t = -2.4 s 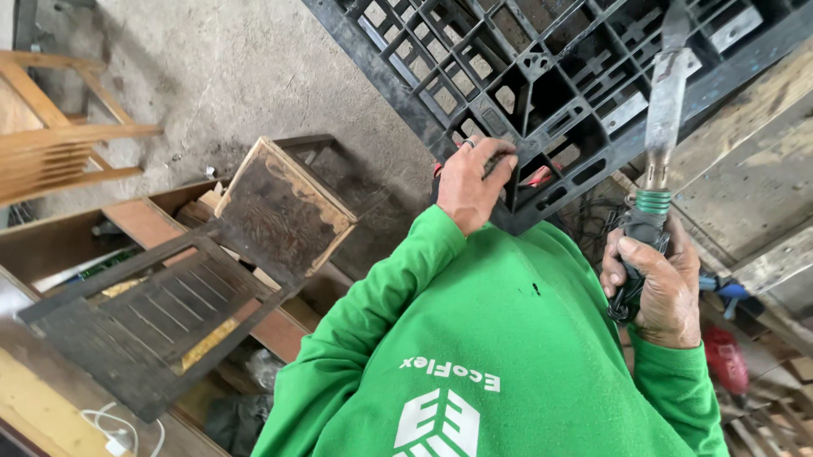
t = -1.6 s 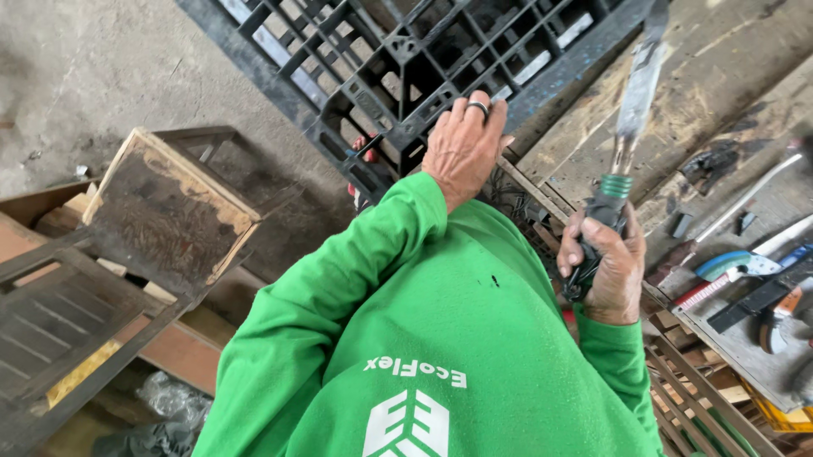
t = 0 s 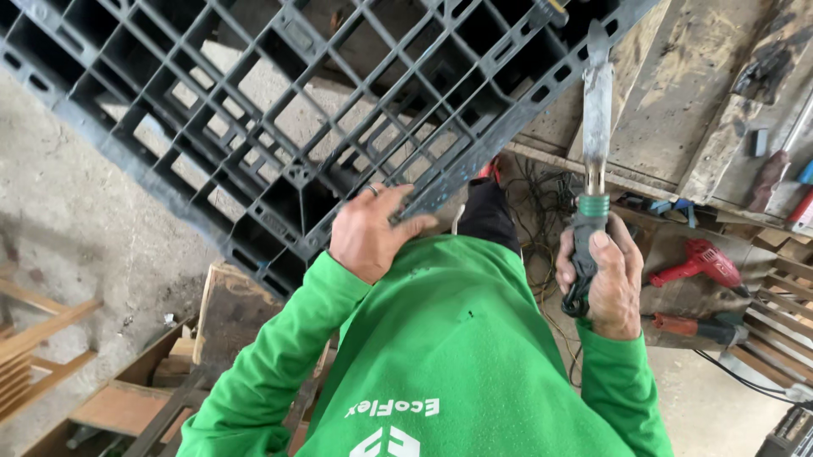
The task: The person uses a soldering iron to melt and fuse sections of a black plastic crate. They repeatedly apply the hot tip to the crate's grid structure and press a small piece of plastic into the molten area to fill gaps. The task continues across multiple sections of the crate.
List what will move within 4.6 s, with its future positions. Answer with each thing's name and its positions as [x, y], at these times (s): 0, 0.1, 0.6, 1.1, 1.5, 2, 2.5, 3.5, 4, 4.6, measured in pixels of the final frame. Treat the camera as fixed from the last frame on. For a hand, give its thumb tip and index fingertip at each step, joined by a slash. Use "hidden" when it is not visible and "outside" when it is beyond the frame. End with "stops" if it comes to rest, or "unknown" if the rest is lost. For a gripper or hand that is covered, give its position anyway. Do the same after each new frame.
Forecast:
green-handled soldering iron: [593, 193] [605, 186] [652, 129] [654, 112] [668, 93] [734, 96] [506, 172] [476, 187] [467, 181] [468, 187]
black plastic grid crate: [299, 108] [321, 69] [321, 69] [321, 69] [321, 69] [321, 69] [338, 155] [310, 171] [308, 192] [296, 206]
crumpled grey-white rag: hidden [389, 124] outside outside outside outside hidden hidden hidden hidden
yellow-handled pliers: [550, 9] [550, 9] [550, 9] [550, 9] [535, 25] outside hidden hidden outside hidden
left hand: [427, 218]/[408, 188] [412, 140]/[414, 115] outside outside [527, 106]/[529, 23] [611, 1]/outside [332, 158]/[315, 143] [359, 134]/[347, 132] [356, 148]/[327, 121] [365, 163]/[353, 142]
right hand: [602, 234]/[581, 210] [623, 231]/[593, 212] [669, 180]/[648, 154] [675, 161]/[650, 130] [682, 143]/[653, 120] [708, 174]/[702, 120] [526, 218]/[529, 168] [498, 223]/[494, 183] [491, 211]/[483, 173] [491, 218]/[482, 181]

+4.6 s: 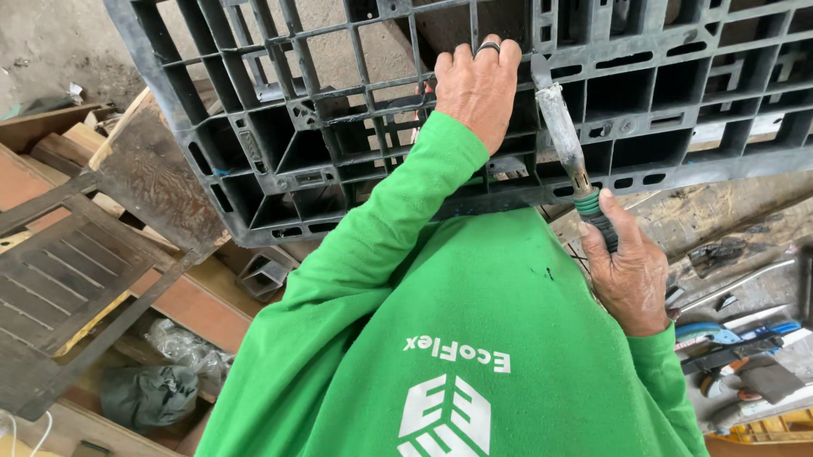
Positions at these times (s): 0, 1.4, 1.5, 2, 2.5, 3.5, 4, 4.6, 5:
green-handled soldering iron: [583, 188] [591, 196] [591, 195] [589, 185] [576, 194] [594, 215] [578, 217] [616, 194] [613, 185]
left hand: [488, 91]/[502, 62] [501, 87]/[515, 29] [493, 105]/[507, 34] [394, 126]/[392, 108] [463, 112]/[464, 59] [504, 97]/[499, 42] [507, 98]/[497, 47] [487, 93]/[493, 50] [490, 96]/[488, 75]
right hand: [582, 229]/[605, 193] [592, 236]/[612, 201] [592, 235]/[612, 198] [594, 229]/[613, 189] [584, 234]/[635, 191] [592, 251]/[608, 222] [580, 254]/[607, 222] [625, 233]/[644, 188] [626, 224]/[646, 178]

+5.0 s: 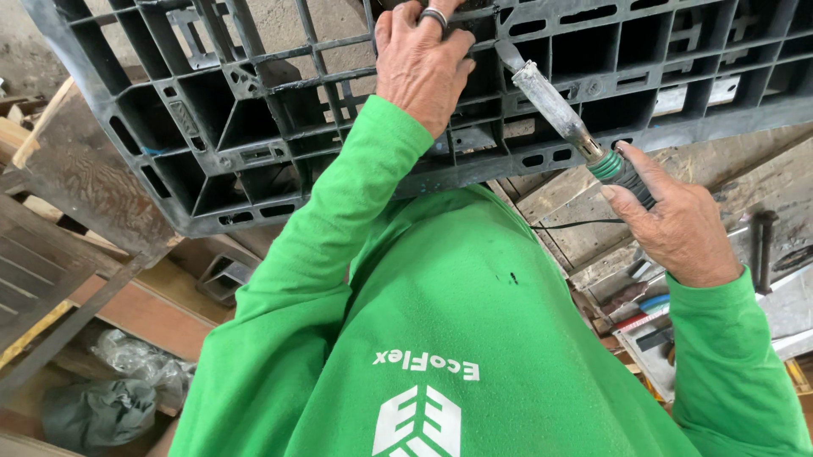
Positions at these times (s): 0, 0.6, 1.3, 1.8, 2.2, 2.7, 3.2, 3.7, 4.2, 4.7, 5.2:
green-handled soldering iron: [594, 155] [590, 156] [579, 174] [589, 175] [590, 175] [586, 167] [577, 179] [563, 177] [556, 178] [591, 218] [564, 213]
left hand: [469, 66]/[467, 42] [468, 58]/[462, 44] [472, 58]/[462, 42] [472, 58]/[462, 44] [471, 57]/[460, 41] [472, 55]/[462, 41] [473, 58]/[471, 38] [473, 55]/[469, 38] [469, 57]/[465, 40] [509, 96]/outside [497, 302]/[559, 270]
right hand: [609, 193]/[626, 147] [601, 197]/[618, 153] [588, 209]/[602, 173] [599, 211]/[619, 174] [599, 211]/[617, 173] [598, 206]/[615, 168] [606, 217]/[568, 212] [587, 216]/[549, 214] [579, 218]/[547, 227] [608, 263]/[577, 239] [580, 255]/[553, 234]

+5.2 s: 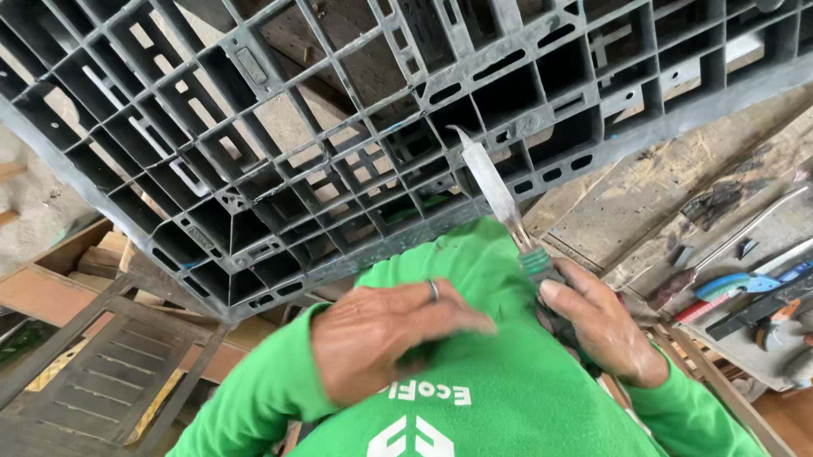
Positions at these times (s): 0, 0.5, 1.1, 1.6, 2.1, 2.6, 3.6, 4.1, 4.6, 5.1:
green-handled soldering iron: [525, 245] [510, 223] [506, 228] [507, 227] [510, 229] [522, 206] [522, 199] [533, 219] [499, 217] [501, 215]
left hand: [425, 367]/[476, 327] [401, 130]/[388, 102] [408, 129]/[399, 121] [405, 130]/[394, 121] [404, 129]/[394, 122] [401, 131]/[391, 121] [396, 132]/[387, 124] [353, 93]/[343, 75] [346, 79]/[336, 55] [343, 77]/[333, 52]
right hand: [545, 287]/[523, 266] [532, 261]/[506, 254] [524, 263]/[502, 268] [527, 265]/[507, 261] [528, 272]/[517, 259] [535, 257]/[550, 231] [548, 259]/[556, 223] [555, 273]/[530, 244] [531, 240]/[514, 257] [531, 247]/[517, 218]

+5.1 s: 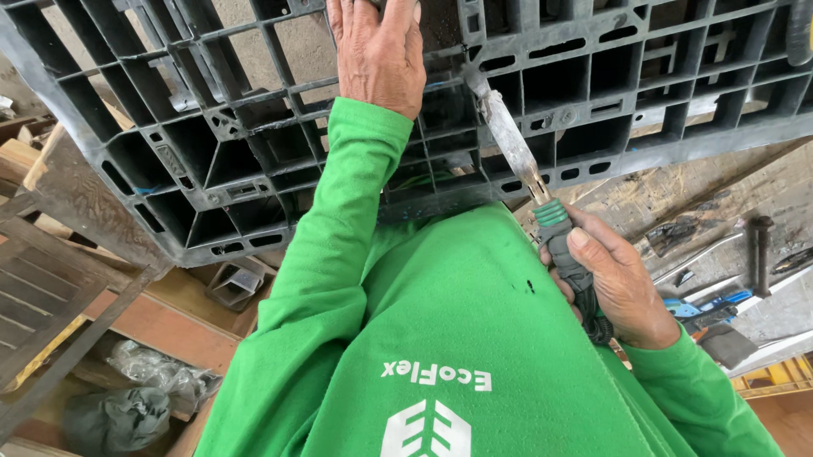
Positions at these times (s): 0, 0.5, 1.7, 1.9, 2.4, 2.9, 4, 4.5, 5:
green-handled soldering iron: [541, 197] [540, 196] [559, 205] [546, 198] [546, 186] [575, 181] [552, 168] stops
right hand: [573, 232]/[552, 204] [574, 231]/[551, 200] [566, 258]/[582, 204] [551, 257]/[566, 204] [557, 255]/[559, 194] [599, 232]/[592, 175] [574, 224]/[574, 168] [568, 224]/[565, 171] [572, 221]/[572, 169]

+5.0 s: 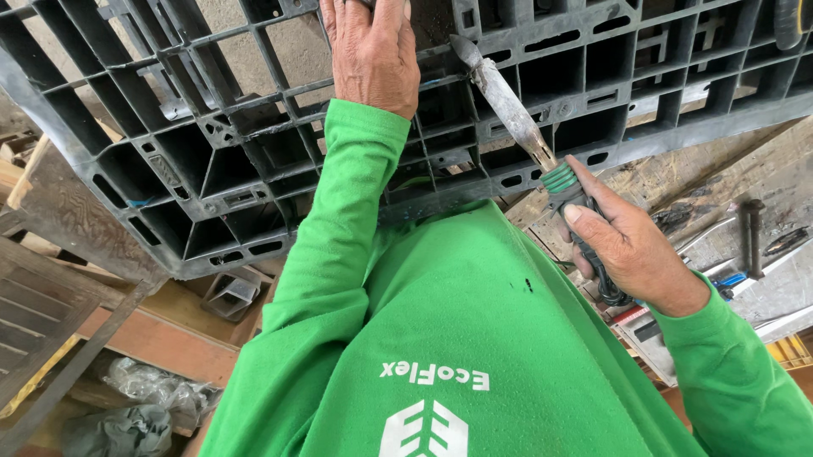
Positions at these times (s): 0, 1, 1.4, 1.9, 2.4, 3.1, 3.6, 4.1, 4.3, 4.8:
green-handled soldering iron: [549, 164] [545, 166] [550, 162] [553, 168] [555, 164] [561, 122] [548, 137] [559, 138] [565, 130] [578, 133]
left hand: [404, 9]/outside [408, 6]/outside [412, 7]/outside [414, 9]/outside [411, 5]/outside [407, 9]/outside [419, 49]/outside [423, 40]/outside stops
right hand: [572, 215]/[568, 163] [568, 217]/[560, 165] [565, 216]/[562, 165] [567, 234]/[578, 169] [591, 233]/[559, 180] [655, 210]/[583, 155] [580, 218]/[565, 145] [603, 237]/[578, 153] [618, 233]/[582, 148] [642, 236]/[615, 189]

